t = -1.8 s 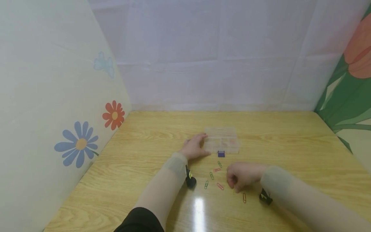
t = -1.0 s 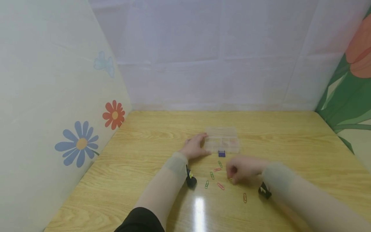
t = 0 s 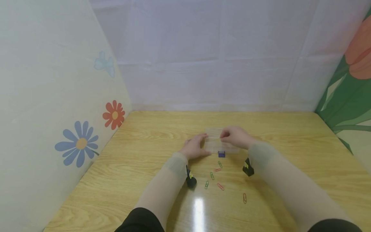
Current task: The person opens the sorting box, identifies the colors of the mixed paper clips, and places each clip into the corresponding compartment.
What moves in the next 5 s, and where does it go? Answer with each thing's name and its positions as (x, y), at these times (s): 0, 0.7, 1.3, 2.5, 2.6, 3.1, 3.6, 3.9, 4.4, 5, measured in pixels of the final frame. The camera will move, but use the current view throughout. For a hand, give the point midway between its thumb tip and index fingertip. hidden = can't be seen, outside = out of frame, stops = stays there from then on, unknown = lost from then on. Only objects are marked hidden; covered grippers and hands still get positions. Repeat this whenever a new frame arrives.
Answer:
right hand: (215, 140) (212, 138) (212, 139) (210, 143) (211, 144) (216, 154) (224, 169) (230, 178) (238, 196) (240, 197)

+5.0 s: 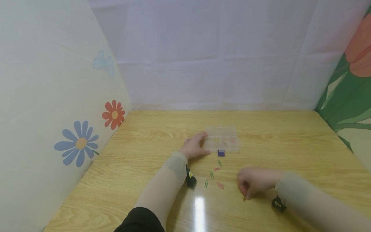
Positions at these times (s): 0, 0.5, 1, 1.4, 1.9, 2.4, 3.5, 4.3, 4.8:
dark red paper clip: (245, 198) (240, 190) (230, 164) (226, 149) (225, 135) (224, 135) (225, 140) stops
right hand: (240, 196) (234, 186) (226, 165) (222, 150) (219, 137) (219, 136) (219, 138) (218, 143) (214, 153)

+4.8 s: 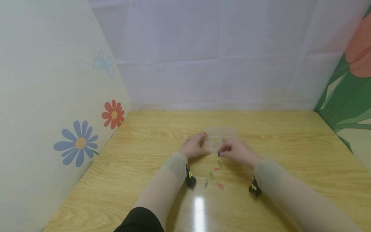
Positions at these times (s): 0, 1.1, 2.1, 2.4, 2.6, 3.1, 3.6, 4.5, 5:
pink paper clip: (220, 186) hidden (222, 188) (222, 188) (220, 183) (223, 159) (225, 143) (234, 137) (233, 141)
right hand: (214, 153) (212, 187) (216, 187) (215, 187) (215, 181) (218, 159) (220, 145) (227, 138) (226, 138)

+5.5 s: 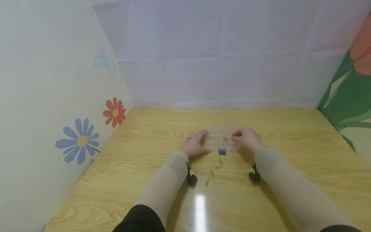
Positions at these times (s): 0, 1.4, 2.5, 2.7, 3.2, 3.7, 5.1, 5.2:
green paper clip: (207, 182) (207, 182) (207, 183) (207, 184) (208, 184) (206, 184) (224, 139) (224, 139)
right hand: (226, 138) (204, 174) (201, 183) (202, 184) (202, 184) (202, 184) (221, 142) (221, 143)

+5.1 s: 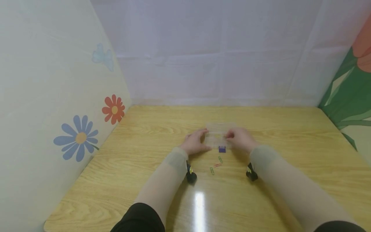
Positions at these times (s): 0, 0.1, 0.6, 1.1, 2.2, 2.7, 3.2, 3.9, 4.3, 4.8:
right hand: (220, 140) (220, 141) (220, 140) (217, 141) (214, 153) (211, 162) (211, 167) stops

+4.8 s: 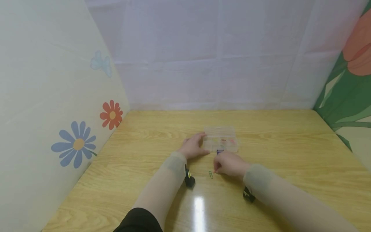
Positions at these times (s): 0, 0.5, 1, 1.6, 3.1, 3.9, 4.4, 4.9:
pink paper clip: (216, 172) (216, 172) (219, 166) (226, 142) (232, 138) (231, 142) stops
right hand: (210, 172) (210, 173) (212, 166) (222, 144) (224, 138) (207, 166) (203, 176) (205, 177)

